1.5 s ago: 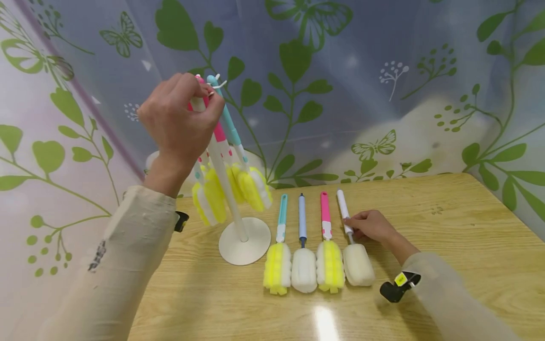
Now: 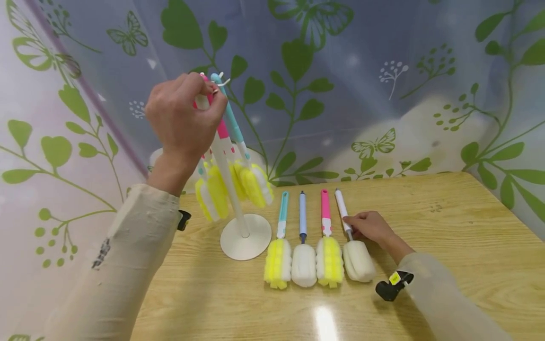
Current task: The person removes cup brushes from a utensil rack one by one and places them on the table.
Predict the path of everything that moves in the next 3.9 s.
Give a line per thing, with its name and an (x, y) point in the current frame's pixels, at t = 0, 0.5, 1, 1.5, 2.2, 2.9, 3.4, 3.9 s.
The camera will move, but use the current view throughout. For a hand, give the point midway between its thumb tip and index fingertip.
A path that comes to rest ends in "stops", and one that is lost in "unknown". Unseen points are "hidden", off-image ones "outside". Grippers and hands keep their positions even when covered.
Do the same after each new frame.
teal-handled yellow sponge brush: (244, 154) (244, 154) (244, 154) (244, 154) (244, 154) (237, 157) (242, 155) (274, 149)
left hand: (211, 99) (210, 99) (212, 98) (211, 99) (204, 99) (199, 98) (206, 96) (220, 95)
right hand: (342, 220) (342, 221) (348, 217) (328, 181) (254, 139) (235, 142) (240, 139) (273, 128)

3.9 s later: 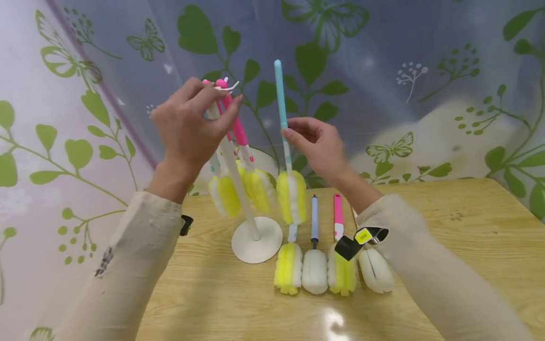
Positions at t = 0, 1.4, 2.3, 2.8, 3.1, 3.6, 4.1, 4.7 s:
teal-handled yellow sponge brush: (287, 154) (400, 211) (392, 241) stops
left hand: (233, 100) (222, 101) (222, 96) (219, 98) (219, 99) (218, 98) (221, 96) (215, 100)
right hand: (286, 132) (391, 181) (378, 212) (378, 214) (379, 216) (381, 216) (375, 195) (310, 169)

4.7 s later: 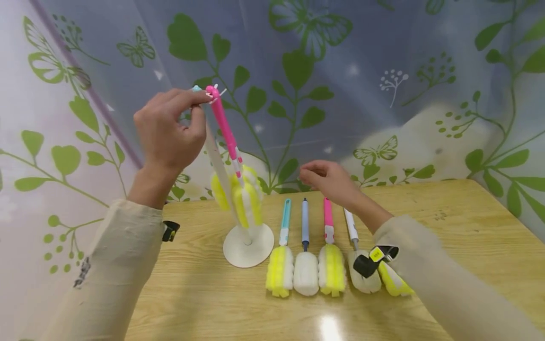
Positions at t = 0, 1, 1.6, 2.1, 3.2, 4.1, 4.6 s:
pink-handled yellow sponge brush: (238, 172) (230, 174) (244, 167) (312, 154) (423, 209) (405, 237) (408, 237)
right hand: (299, 172) (228, 156) (244, 149) (310, 137) (413, 181) (389, 214) (394, 215)

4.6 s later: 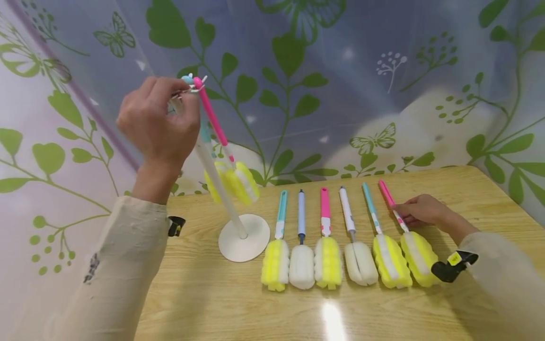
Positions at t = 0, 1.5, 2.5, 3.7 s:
pink-handled yellow sponge brush: (231, 158) (231, 158) (221, 172) (323, 133)
left hand: (187, 95) (182, 104) (184, 98) (174, 98)
right hand: (392, 206) (338, 174) (222, 154) (323, 120)

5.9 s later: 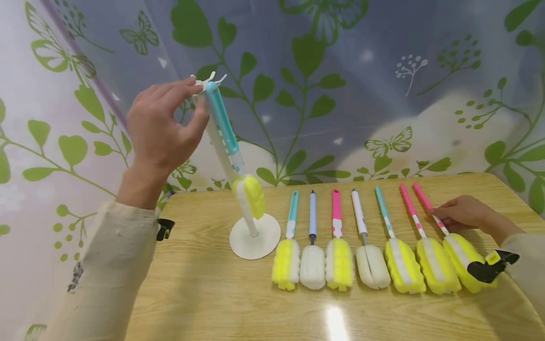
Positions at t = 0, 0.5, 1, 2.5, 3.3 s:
right hand: (426, 211) (427, 201) (376, 167) (229, 151) unknown

